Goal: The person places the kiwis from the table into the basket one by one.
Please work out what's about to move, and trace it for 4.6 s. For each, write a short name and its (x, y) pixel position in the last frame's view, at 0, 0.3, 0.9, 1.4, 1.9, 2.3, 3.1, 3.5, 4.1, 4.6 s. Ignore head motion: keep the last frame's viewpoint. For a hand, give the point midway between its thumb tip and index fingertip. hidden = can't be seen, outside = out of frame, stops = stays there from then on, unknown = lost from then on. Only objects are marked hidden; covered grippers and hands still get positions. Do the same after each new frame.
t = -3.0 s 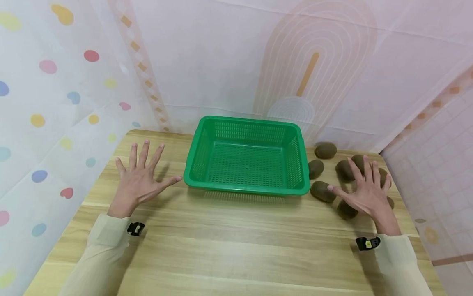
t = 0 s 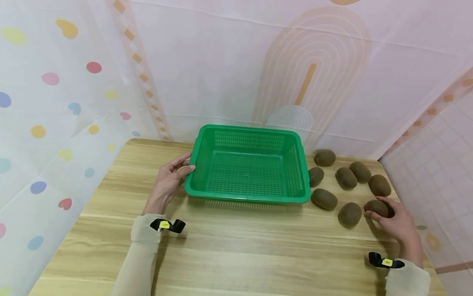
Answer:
brown kiwi: (376, 209) (376, 209) (377, 204) (374, 197) (362, 191) (355, 188) (338, 181) (331, 177) (317, 172) (304, 171)
right hand: (360, 202) (360, 201) (359, 196) (356, 191) (345, 187) (337, 184) (320, 178) (313, 174) (299, 170) (287, 169)

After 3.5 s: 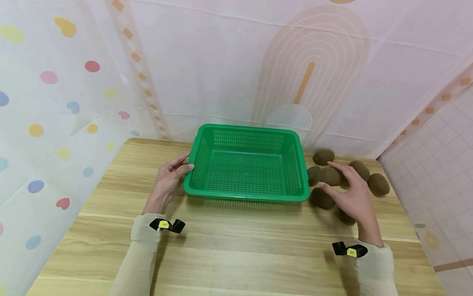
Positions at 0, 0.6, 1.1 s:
brown kiwi: (330, 176) (316, 171) (303, 170)
right hand: (312, 173) (298, 169) (286, 168)

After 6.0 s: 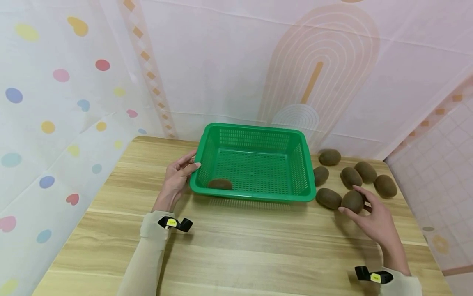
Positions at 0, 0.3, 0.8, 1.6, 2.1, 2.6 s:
brown kiwi: (352, 202) (349, 198) (342, 188) (323, 175) (313, 172) (302, 171)
right hand: (334, 196) (331, 191) (324, 182) (306, 170) (295, 166) (285, 166)

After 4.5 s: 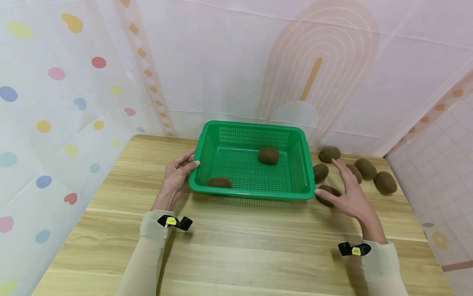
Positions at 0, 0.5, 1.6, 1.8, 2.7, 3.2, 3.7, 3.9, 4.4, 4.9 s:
brown kiwi: (327, 195) (327, 195) (328, 195) (328, 194) (330, 182) (329, 177) (325, 172) (322, 170) (312, 167) (301, 167)

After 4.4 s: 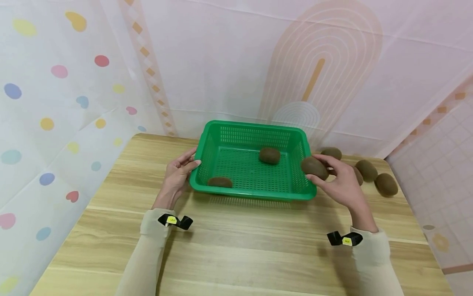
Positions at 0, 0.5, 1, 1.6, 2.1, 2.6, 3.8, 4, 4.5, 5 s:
brown kiwi: (314, 169) (303, 168) (239, 179) stops
brown kiwi: (321, 173) (321, 173) (321, 173) (321, 173) (321, 173) (321, 173) (322, 173) (323, 172) (324, 167) (326, 163)
right hand: (298, 165) (288, 165) (289, 165) (300, 158) (308, 156) (313, 158) (308, 170) (310, 168) (312, 164) (313, 160)

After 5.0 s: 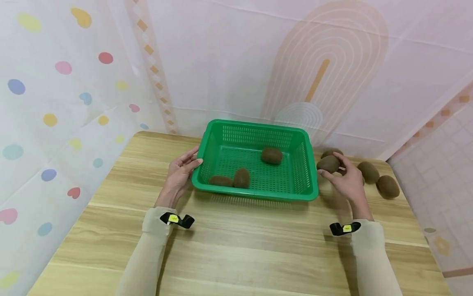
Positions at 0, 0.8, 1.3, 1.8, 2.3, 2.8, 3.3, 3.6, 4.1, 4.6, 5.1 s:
brown kiwi: (328, 164) (327, 159) (318, 154) (306, 156) (296, 160) (287, 167) stops
right hand: (315, 161) (312, 155) (303, 150) (291, 152) (283, 155) (290, 153) (299, 151) (307, 148) (322, 148) (336, 154) (340, 166)

